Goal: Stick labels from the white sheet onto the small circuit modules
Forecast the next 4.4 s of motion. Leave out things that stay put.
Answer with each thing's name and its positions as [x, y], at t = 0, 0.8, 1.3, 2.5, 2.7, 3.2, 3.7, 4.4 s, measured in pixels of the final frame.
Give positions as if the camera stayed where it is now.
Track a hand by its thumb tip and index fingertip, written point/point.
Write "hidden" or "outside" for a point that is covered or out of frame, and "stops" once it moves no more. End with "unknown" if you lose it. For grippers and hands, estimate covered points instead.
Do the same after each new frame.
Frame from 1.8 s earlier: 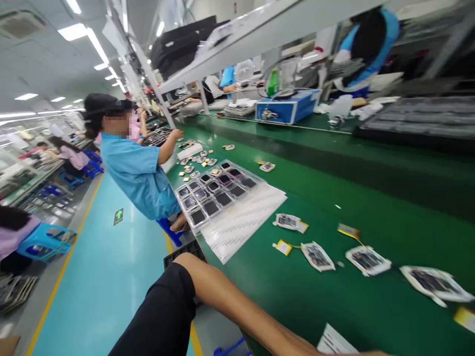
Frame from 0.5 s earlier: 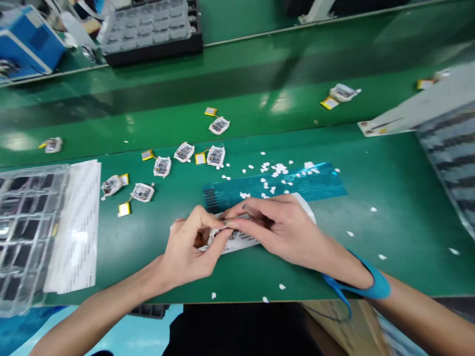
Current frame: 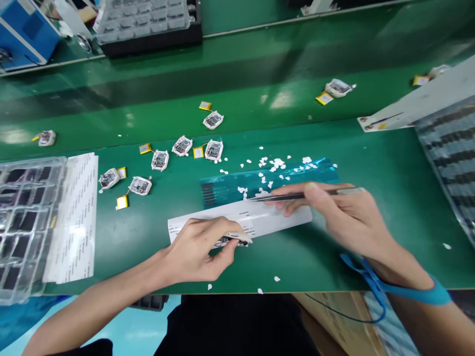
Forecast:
white circuit module with yellow battery: [233, 239] [233, 228] [227, 211] [223, 214] [200, 200] [202, 209] [207, 206] [151, 154]
metal tweezers: [304, 195] [284, 196] [286, 190] [284, 197] [251, 182] [236, 178] [224, 182] [227, 181]
left hand: [232, 237]/[243, 237] [232, 226]/[240, 217] [224, 211]/[232, 199] [214, 215]/[229, 202] [194, 199]/[204, 199] [193, 207]/[207, 210] [195, 204]/[201, 207] [136, 152]/[140, 158]
right hand: [301, 186]/[285, 217] [274, 190]/[266, 215] [274, 182]/[249, 204] [262, 190]/[241, 202] [237, 185]/[226, 197] [230, 179]/[216, 184] [231, 190]/[196, 193] [253, 201]/[223, 190]

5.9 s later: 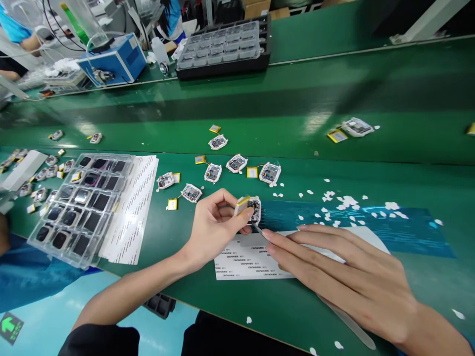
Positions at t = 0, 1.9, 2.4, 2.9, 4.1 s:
white circuit module with yellow battery: [250, 210] [155, 142] stops
white circuit module with yellow battery: [217, 142] [196, 129] [233, 180] [270, 231] [268, 238]
metal tweezers: [315, 289] hidden hidden [317, 251] hidden
left hand: [261, 209]/[241, 213] [210, 126]/[209, 132] unknown

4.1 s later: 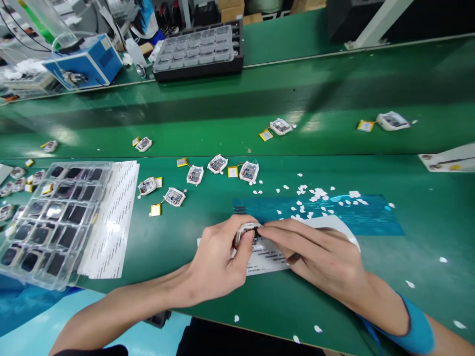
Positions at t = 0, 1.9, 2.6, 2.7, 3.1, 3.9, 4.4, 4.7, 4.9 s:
white circuit module with yellow battery: [247, 235] [248, 238] [249, 240] [249, 240] [251, 246] [278, 267] stops
metal tweezers: hidden hidden hidden hidden [295, 257] [353, 226] [338, 232] stops
left hand: [251, 233]/[260, 230] [252, 234]/[262, 233] [254, 238]/[249, 233] [254, 238]/[250, 234] [252, 244]/[246, 250] [275, 269]/[275, 269] [271, 265]/[272, 267] stops
right hand: [289, 230]/[260, 232] [287, 221]/[265, 208] [283, 243]/[265, 225] [282, 244]/[264, 226] [278, 239]/[256, 235] [367, 205]/[330, 239] [324, 223]/[324, 256] [323, 225]/[319, 255] [324, 223]/[318, 252]

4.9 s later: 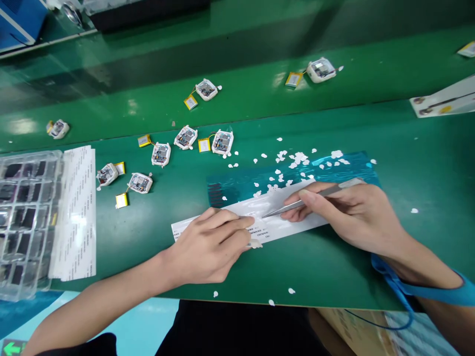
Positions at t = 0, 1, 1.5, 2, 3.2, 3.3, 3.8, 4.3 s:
white circuit module with yellow battery: [252, 240] [227, 217] [227, 217] [225, 217] [214, 220] [172, 169] [185, 179] [186, 189]
metal tweezers: [310, 198] [290, 195] [285, 195] [302, 198] [279, 207] [286, 213] [263, 252] [248, 251]
left hand: [244, 241]/[247, 243] [232, 231]/[245, 202] [234, 231]/[244, 198] [216, 214]/[233, 197] [199, 204]/[213, 207] [174, 177]/[188, 177] [191, 182]/[182, 188] [200, 188]/[178, 199]
right hand: [295, 193]/[291, 223] [260, 193]/[250, 213] [257, 197]/[247, 216] [266, 190]/[244, 195] [255, 188]/[232, 180] [260, 196]/[231, 192] [247, 238]/[236, 220] [236, 230]/[204, 244]

